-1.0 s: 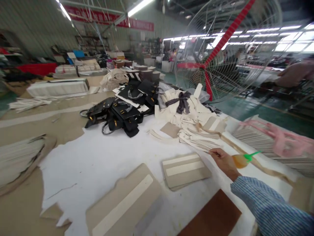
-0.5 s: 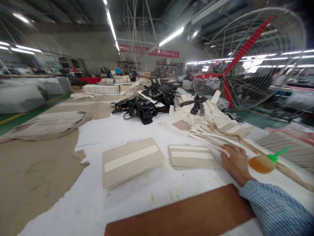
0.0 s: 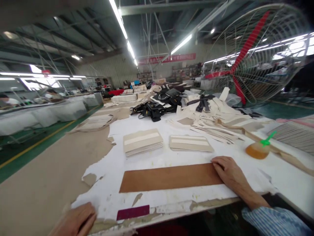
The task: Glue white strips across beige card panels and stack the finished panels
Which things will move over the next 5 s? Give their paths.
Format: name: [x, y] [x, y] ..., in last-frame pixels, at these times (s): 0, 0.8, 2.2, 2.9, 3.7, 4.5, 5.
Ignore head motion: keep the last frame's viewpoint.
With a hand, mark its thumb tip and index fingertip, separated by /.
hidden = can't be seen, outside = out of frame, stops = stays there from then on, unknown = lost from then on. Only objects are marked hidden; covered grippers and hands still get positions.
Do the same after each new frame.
left hand: [93, 218]/[94, 219] [120, 193]/[120, 188] [176, 153]/[172, 149] [177, 153]/[173, 150] [120, 182]/[120, 179] [119, 177]/[119, 173] [129, 148]/[130, 150]
right hand: [216, 162]/[212, 162] [215, 159]/[210, 157] [206, 149]/[206, 145] [208, 150]/[206, 146] [183, 133]/[181, 131] [161, 137]/[161, 135] [155, 134]/[157, 134]

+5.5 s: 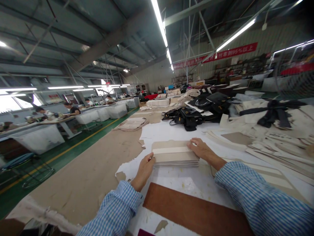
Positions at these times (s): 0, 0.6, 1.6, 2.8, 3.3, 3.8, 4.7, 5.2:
glue bottle with green nozzle: outside outside outside outside outside outside outside [225, 211]
beige card panel with white stripe: [174, 150] [174, 150] [193, 177] outside outside outside outside outside
left hand: [157, 155]/[155, 154] [158, 159]/[155, 153] [156, 175]/[159, 174] outside outside outside outside outside
right hand: [187, 144]/[188, 141] [189, 144]/[190, 141] [219, 163]/[225, 153] outside outside outside outside/[280, 227] [217, 219]/[218, 201]

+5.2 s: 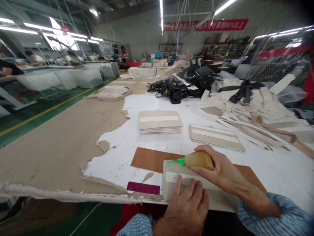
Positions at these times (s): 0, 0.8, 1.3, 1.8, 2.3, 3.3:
glue bottle with green nozzle: [198, 161] [191, 156] [191, 154] [192, 153] [201, 153] [233, 158]
right hand: [193, 166]/[194, 154] [186, 159]/[187, 154] [188, 158]/[187, 150] [188, 157]/[188, 150] [196, 157]/[197, 150] [226, 160]/[229, 157]

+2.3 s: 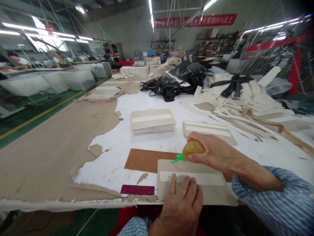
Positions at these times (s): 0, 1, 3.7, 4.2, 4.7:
glue bottle with green nozzle: [193, 150] [225, 152] [291, 144] [288, 150] [288, 150]
narrow white strip: hidden hidden hidden [261, 121] [190, 194]
right hand: [188, 154]/[189, 148] [218, 155]/[220, 151] [249, 133]/[253, 135] [262, 126]/[259, 128] [241, 201]/[226, 195]

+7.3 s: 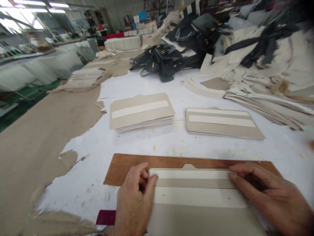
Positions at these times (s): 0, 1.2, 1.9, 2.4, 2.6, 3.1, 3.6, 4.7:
beige card panel with white stripe: [196, 199] [194, 198] [196, 203] [187, 194] [188, 194] [190, 195] [213, 189] [230, 126]
narrow white strip: [190, 174] [188, 172] [190, 175] [184, 171] [185, 171] [187, 171] [208, 164] [225, 115]
left hand: [151, 174]/[148, 167] [153, 175]/[153, 172] [144, 192]/[143, 177] [188, 200]/[176, 177] [189, 199]/[179, 178] [155, 209]/[147, 185] [170, 210]/[161, 167] unknown
right hand: [230, 175]/[232, 174] [234, 173]/[233, 183] [301, 176]/[286, 181] [209, 186]/[199, 178] [210, 184]/[200, 176] [244, 211]/[237, 192] [275, 191]/[259, 168] [171, 117]/[169, 111]

